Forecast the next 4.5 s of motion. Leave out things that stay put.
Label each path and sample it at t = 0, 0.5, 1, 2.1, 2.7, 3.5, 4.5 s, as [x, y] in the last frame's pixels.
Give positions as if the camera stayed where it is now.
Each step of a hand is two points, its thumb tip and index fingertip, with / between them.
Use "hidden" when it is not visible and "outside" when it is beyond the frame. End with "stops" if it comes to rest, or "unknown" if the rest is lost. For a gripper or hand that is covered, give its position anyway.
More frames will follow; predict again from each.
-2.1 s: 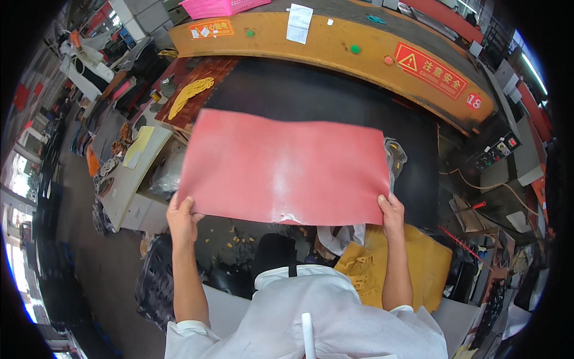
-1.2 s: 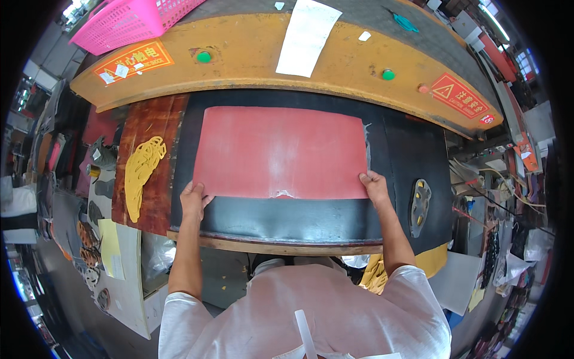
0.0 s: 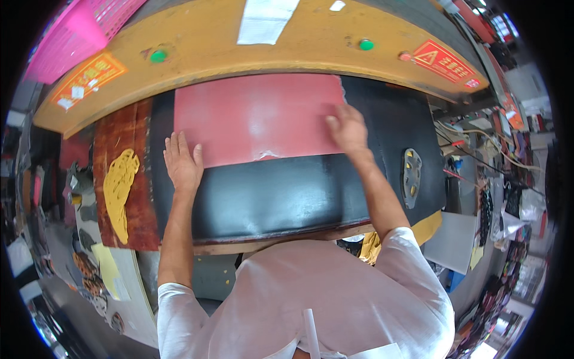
red rectangular sheet: [260, 115] [260, 116] [258, 114] [268, 117] [267, 116] [263, 115] [281, 117]
left hand: [198, 147]/[181, 133] [224, 151]/[208, 133] [209, 146]/[187, 137] [215, 148]/[186, 142] [229, 152]/[199, 139] [237, 165]/[219, 140] [281, 179]/[282, 163]
right hand: [329, 120]/[337, 107] [312, 130]/[315, 113] [324, 127]/[326, 113] [343, 127]/[348, 125] [309, 132]/[309, 117] [295, 152]/[297, 135] [337, 265]/[333, 262]

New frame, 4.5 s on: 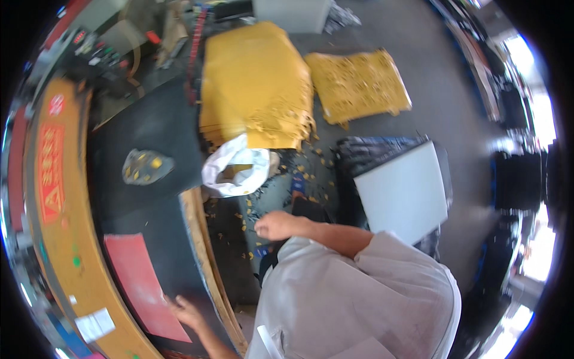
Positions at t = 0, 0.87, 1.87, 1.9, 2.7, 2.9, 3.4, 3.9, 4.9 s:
left hand: [178, 295]/[169, 293] [347, 184]/[341, 183] [200, 310]/[198, 309] [197, 319]/[194, 318] [193, 331]/[195, 335] [191, 331]/[188, 337] [171, 286]/[161, 282] [163, 286]/[160, 282] [354, 172]/[341, 174]
right hand: [260, 232]/[261, 231] [376, 256]/[373, 256] [294, 175]/[294, 175] [266, 185]/[266, 184] [152, 227]/[143, 214] [153, 232]/[142, 222] [259, 240]/[260, 236] [291, 252]/[290, 250] [392, 256]/[381, 259]

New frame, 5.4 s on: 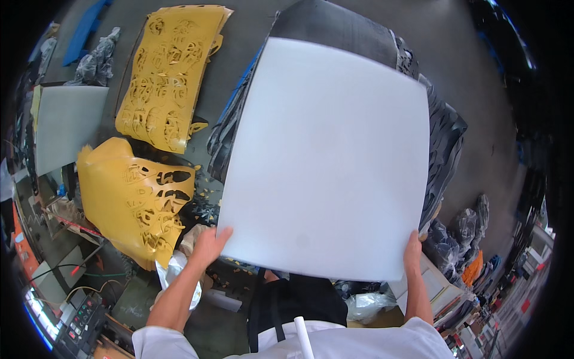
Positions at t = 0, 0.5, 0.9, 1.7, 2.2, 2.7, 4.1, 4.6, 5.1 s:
white plastic board: [325, 160] [314, 222] [282, 260] outside outside outside stops
grey metal cutting die with yellow spots: [150, 351] [150, 351] [150, 351] [150, 351] [150, 351] [150, 351] [150, 349] [150, 347] outside
left hand: [229, 232]/[223, 236] [246, 233]/[241, 242] [225, 294]/[230, 295] outside outside outside outside outside outside
right hand: [415, 232]/[404, 233] [415, 228]/[404, 231] [406, 194]/[395, 192] [169, 355]/[168, 335] [177, 353]/[173, 338] outside/[161, 354] [157, 345]/[146, 342] [157, 349]/[141, 343] outside

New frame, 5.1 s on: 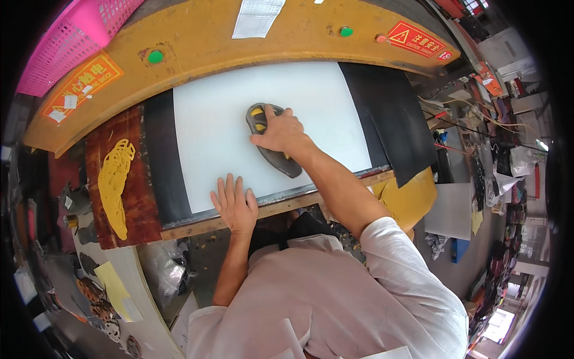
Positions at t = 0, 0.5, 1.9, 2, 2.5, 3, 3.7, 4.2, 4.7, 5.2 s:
grey metal cutting die with yellow spots: [273, 139] [265, 133] [384, 135] stops
black square mat: [395, 121] [395, 121] [378, 125] [378, 126] [384, 128] [389, 124] [369, 127] [372, 135] stops
left hand: [248, 192]/[239, 179] [243, 190]/[234, 177] [350, 184]/[342, 162] [349, 185]/[342, 163] [352, 187]/[346, 165] unknown
right hand: [255, 139]/[272, 108] [257, 149]/[268, 114] [418, 161]/[415, 167] [419, 161]/[416, 167] [410, 170]/[410, 174] [406, 160]/[404, 163] [427, 142]/[431, 141] [418, 103]/[416, 105] [414, 101]/[414, 105] [416, 118]/[415, 120]

